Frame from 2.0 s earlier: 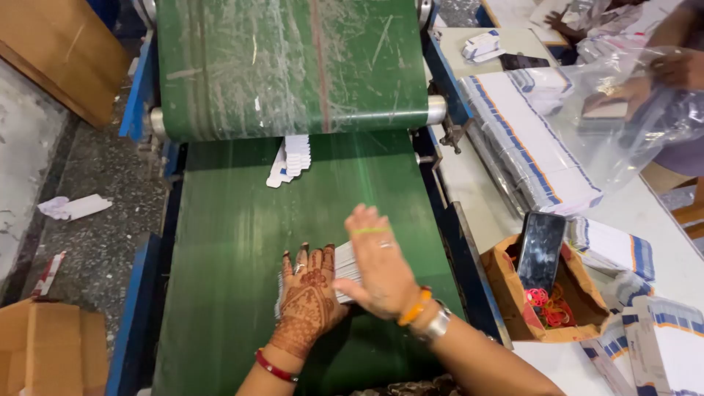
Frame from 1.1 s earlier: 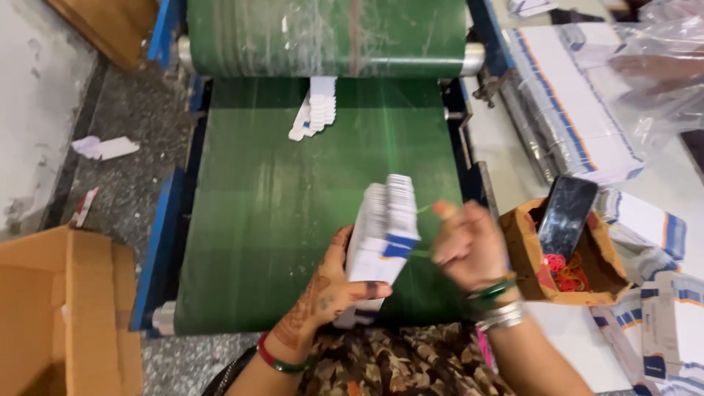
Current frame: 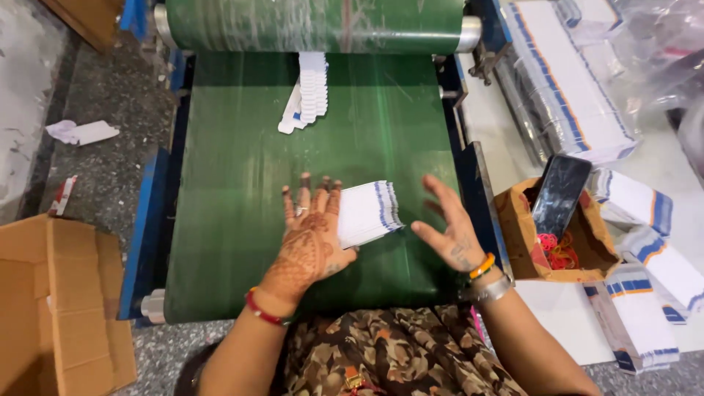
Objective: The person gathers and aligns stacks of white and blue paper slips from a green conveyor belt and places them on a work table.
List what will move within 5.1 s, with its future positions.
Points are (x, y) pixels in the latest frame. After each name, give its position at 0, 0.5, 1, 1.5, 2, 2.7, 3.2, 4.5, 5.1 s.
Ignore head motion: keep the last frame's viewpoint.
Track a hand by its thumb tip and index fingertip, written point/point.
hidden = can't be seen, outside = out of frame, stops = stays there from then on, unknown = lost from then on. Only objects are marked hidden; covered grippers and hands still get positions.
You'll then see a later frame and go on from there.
stack of white and blue paper slips: (350, 218) (340, 232) (532, 345) (652, 304) (660, 282) stops
stack of white and blue paper slips: (308, 90) (308, 90) (308, 90) (308, 90) (308, 90) (308, 90) (308, 90) (324, 133) (322, 134)
left hand: (353, 252)/(333, 181) (300, 195)/(282, 169) (310, 175)/(280, 146) (302, 190)/(278, 160) (300, 193)/(278, 165) (302, 204)/(278, 176) (311, 210)/(296, 187) (319, 191)/(300, 178) (319, 141)/(321, 137)
right hand: (415, 227)/(430, 178) (366, 263)/(356, 197) (540, 387)/(538, 326) (595, 344)/(634, 320) (603, 256)/(602, 246) (567, 257)/(566, 255) (600, 241)/(598, 239) (388, 186)/(375, 176) (327, 139)/(318, 140)

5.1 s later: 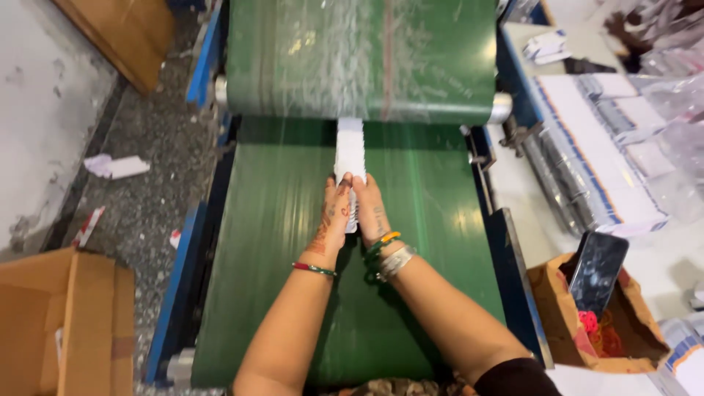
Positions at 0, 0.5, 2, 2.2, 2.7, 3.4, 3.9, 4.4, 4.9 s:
stack of white and blue paper slips: (350, 171) (350, 159) (349, 173) (347, 175) (350, 171) (347, 177) (350, 175) (346, 180) (339, 187)
left hand: (346, 177)/(347, 172) (350, 178)/(337, 162) (339, 184)/(336, 172) (346, 185)/(336, 171) (352, 187)/(335, 173) (348, 198)/(333, 181) (350, 201)/(334, 184) (346, 208)/(332, 192) (337, 219)/(325, 202)
right hand: (356, 177)/(346, 177) (359, 183)/(364, 167) (359, 186)/(362, 174) (358, 187)/(367, 172) (360, 188)/(367, 173) (360, 198)/(364, 183) (362, 200)/(366, 183) (361, 207)/(365, 190) (354, 219)/(359, 199)

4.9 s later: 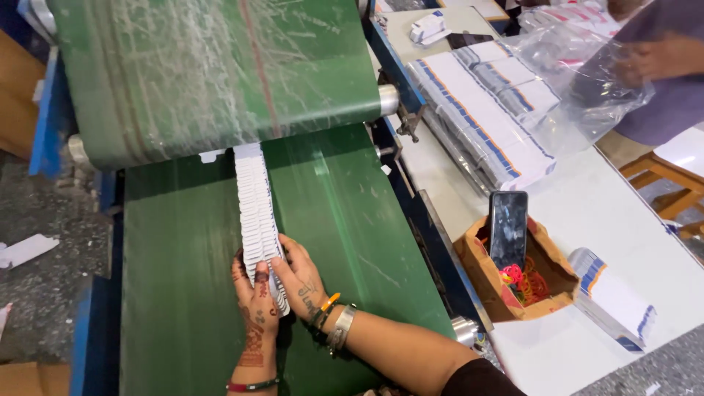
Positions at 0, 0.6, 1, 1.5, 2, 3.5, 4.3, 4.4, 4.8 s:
stack of white and blue paper slips: (259, 225) (239, 206) (261, 191) (300, 283) outside (347, 339) (266, 326) (268, 323) (266, 295)
left hand: (260, 263)/(246, 246) (249, 186)/(265, 177) (265, 155)/(271, 157) (312, 275)/(298, 249) (369, 395)/(300, 306) (362, 337)/(356, 298) (292, 257)/(306, 244) (296, 257)/(305, 245) (277, 258)/(290, 242)
right hand: (276, 258)/(280, 234) (281, 176)/(258, 186) (269, 146)/(259, 156) (309, 249)/(306, 251) (370, 359)/(343, 308) (393, 264)/(361, 281) outside/(344, 346) (369, 395)/(349, 341) outside/(361, 389)

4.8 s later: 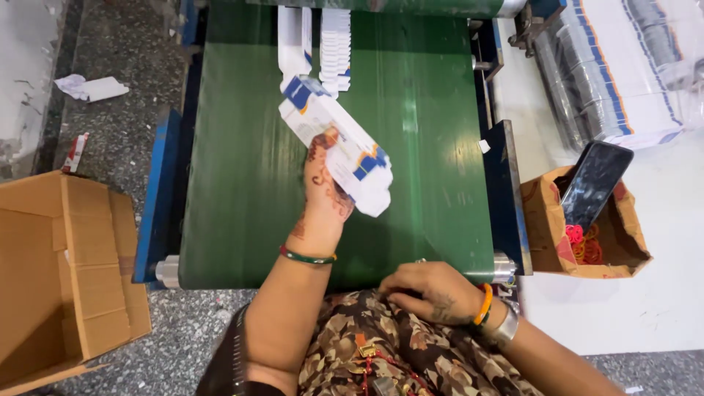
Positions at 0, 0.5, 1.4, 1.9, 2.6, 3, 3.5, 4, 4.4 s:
stack of white and blue paper slips: (337, 145) (366, 172) outside outside outside hidden hidden hidden hidden
stack of white and blue paper slips: (336, 49) (336, 49) (336, 49) (336, 49) (336, 49) (336, 49) (323, 57) (327, 55) (330, 56)
single white and blue paper slip: (294, 41) (294, 41) (265, 75) (362, 174) (409, 220) (422, 193) (368, 140) hidden hidden
left hand: (335, 137)/(348, 127) (364, 220)/(337, 142) (253, 100)/(242, 98) (331, 211)/(324, 194) (412, 197)/(409, 194) (402, 212)/(403, 207) (305, 104)/(314, 104) (321, 94)/(319, 85) (332, 83)/(317, 63)
right hand: (397, 296)/(387, 283) (404, 210)/(441, 130) (699, 269)/outside (568, 209)/(579, 187) (397, 258)/(397, 220) (419, 220)/(439, 180) (369, 158)/(384, 124) (335, 108)/(330, 84) (338, 93)/(349, 65)

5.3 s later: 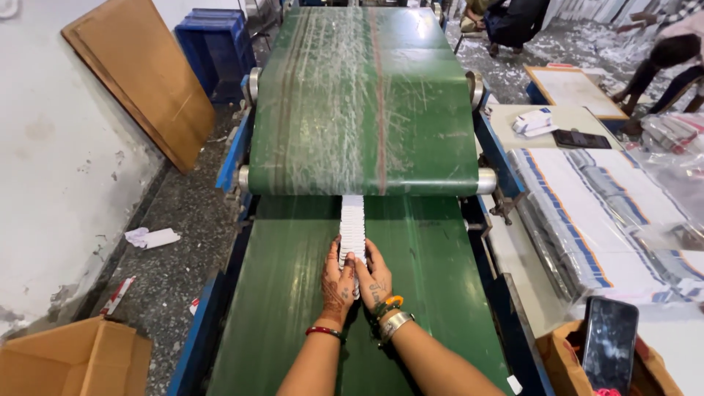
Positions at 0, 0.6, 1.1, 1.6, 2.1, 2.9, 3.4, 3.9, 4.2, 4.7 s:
stack of white and blue paper slips: (352, 240) (351, 237) (349, 236) (348, 233) (347, 238) (346, 245) (347, 251) (348, 249) (350, 260) (348, 248)
left hand: (352, 254)/(339, 236) (350, 250)/(336, 233) (353, 248)/(336, 231) (353, 247)/(337, 231) (350, 252)/(336, 236) (350, 264)/(335, 247) (350, 271)/(334, 254) (351, 273)/(335, 255) (333, 267)/(334, 257) (346, 247)/(336, 231)
right hand: (356, 259)/(361, 240) (356, 252)/(366, 236) (357, 245)/(364, 234) (357, 248)/(362, 235) (356, 253)/(362, 241) (354, 264)/(362, 250) (353, 272)/(361, 258) (356, 273)/(362, 258) (360, 270)/(359, 258) (355, 248)/(363, 234)

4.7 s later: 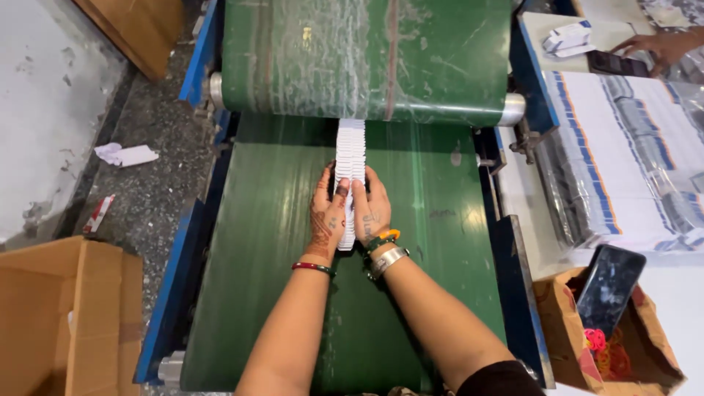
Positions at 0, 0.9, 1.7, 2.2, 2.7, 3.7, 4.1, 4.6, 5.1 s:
stack of white and blue paper slips: (350, 184) (350, 189) (356, 180) (360, 191) (385, 267) (366, 265) (366, 286) (368, 297) (373, 291)
single white and blue paper slip: hidden (329, 123) (329, 123) (329, 123) (379, 214) (481, 365) (490, 293) (369, 244) hidden
left hand: (346, 181)/(335, 162) (347, 190)/(335, 173) (341, 145)/(357, 148) (348, 142)/(355, 150) (365, 230)/(380, 221) (374, 291)/(364, 240) (369, 311)/(381, 259) (367, 328)/(388, 252) (379, 323)/(397, 256)
right hand: (356, 183)/(366, 166) (355, 192)/(363, 177) (370, 146)/(345, 153) (366, 137)/(350, 147) (391, 248)/(381, 231) (468, 379)/(477, 317) (509, 304)/(493, 299) (413, 267)/(388, 247) (434, 288)/(449, 236)

